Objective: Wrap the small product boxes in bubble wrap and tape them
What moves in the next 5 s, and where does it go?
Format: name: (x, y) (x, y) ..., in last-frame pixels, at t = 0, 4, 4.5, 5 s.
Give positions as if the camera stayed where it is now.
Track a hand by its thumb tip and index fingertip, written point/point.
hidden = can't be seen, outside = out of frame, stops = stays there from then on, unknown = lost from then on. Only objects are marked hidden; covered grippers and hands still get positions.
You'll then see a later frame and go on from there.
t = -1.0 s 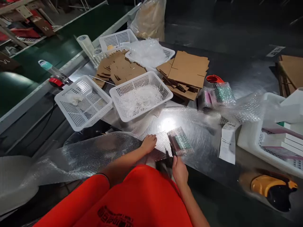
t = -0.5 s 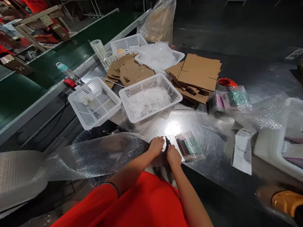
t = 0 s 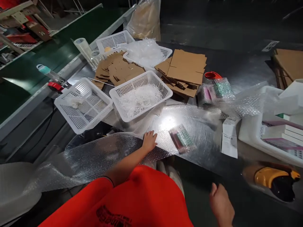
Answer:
yellow tape dispenser: (274, 181) (195, 153) (193, 152) (189, 173)
long bubble wrap strip: (114, 154) (114, 145) stops
bubble-wrapped bundle of green and pink boxes: (181, 139) (176, 140) (174, 141) (186, 141)
left hand: (156, 144)/(157, 135) (179, 144)/(181, 146) (179, 148)/(182, 131) (178, 147)/(186, 129)
right hand: (214, 183)/(210, 185) (199, 153)/(193, 159) (196, 152)/(192, 157) (192, 176)/(184, 180)

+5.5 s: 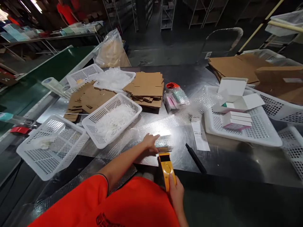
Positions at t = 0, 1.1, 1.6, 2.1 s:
yellow tape dispenser: (167, 170) (171, 171) (167, 152) (166, 159)
bubble-wrapped bundle of green and pink boxes: (162, 143) (163, 147) (158, 136) (161, 134)
left hand: (157, 151)/(159, 135) (159, 157)/(159, 141) (155, 139)/(153, 131) (155, 143)/(156, 128)
right hand: (170, 173)/(168, 179) (175, 177)/(173, 184) (170, 153)/(170, 161) (169, 161)/(167, 169)

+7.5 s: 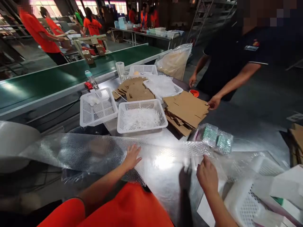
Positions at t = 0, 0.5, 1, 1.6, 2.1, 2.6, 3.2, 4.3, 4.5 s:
black utility knife: (185, 199) (185, 199) (185, 199) (189, 210) (171, 178) (147, 157) (139, 151) (158, 154) (165, 156)
long bubble wrap strip: (121, 158) (126, 162) (134, 162) (133, 160) (127, 157) (127, 151) (126, 151) (126, 154) (128, 155)
crumpled bubble wrap offcut: (241, 165) (229, 162) (217, 159) stops
left hand: (140, 158)/(141, 148) (155, 172)/(160, 159) (140, 164)/(142, 153) (137, 165)/(140, 151) (135, 161)/(138, 148) (133, 157)/(136, 144) stops

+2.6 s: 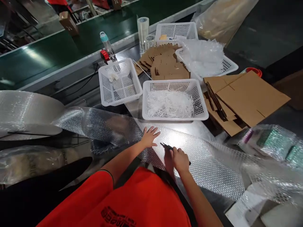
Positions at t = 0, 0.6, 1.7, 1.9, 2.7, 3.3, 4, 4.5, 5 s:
black utility knife: (174, 151) (166, 143) (187, 149) (197, 154) (269, 200) outside outside stops
long bubble wrap strip: (149, 139) (148, 138) (149, 141) (150, 142) (155, 146) (157, 146) (160, 149) (156, 149) (157, 149)
pink and white product box: hidden hidden hidden hidden hidden outside outside outside (203, 173)
left hand: (156, 146)/(160, 133) (156, 146)/(161, 133) (155, 147)/(159, 133) (154, 146)/(158, 133) (151, 145)/(158, 131) (160, 148)/(164, 137) (163, 169)/(171, 159) (165, 175)/(176, 167) (169, 179)/(176, 167)
right hand: (171, 151)/(173, 151) (161, 141)/(163, 142) (180, 148)/(182, 148) (190, 152)/(192, 152) (249, 187)/(251, 190) outside outside outside (216, 178)/(211, 176)

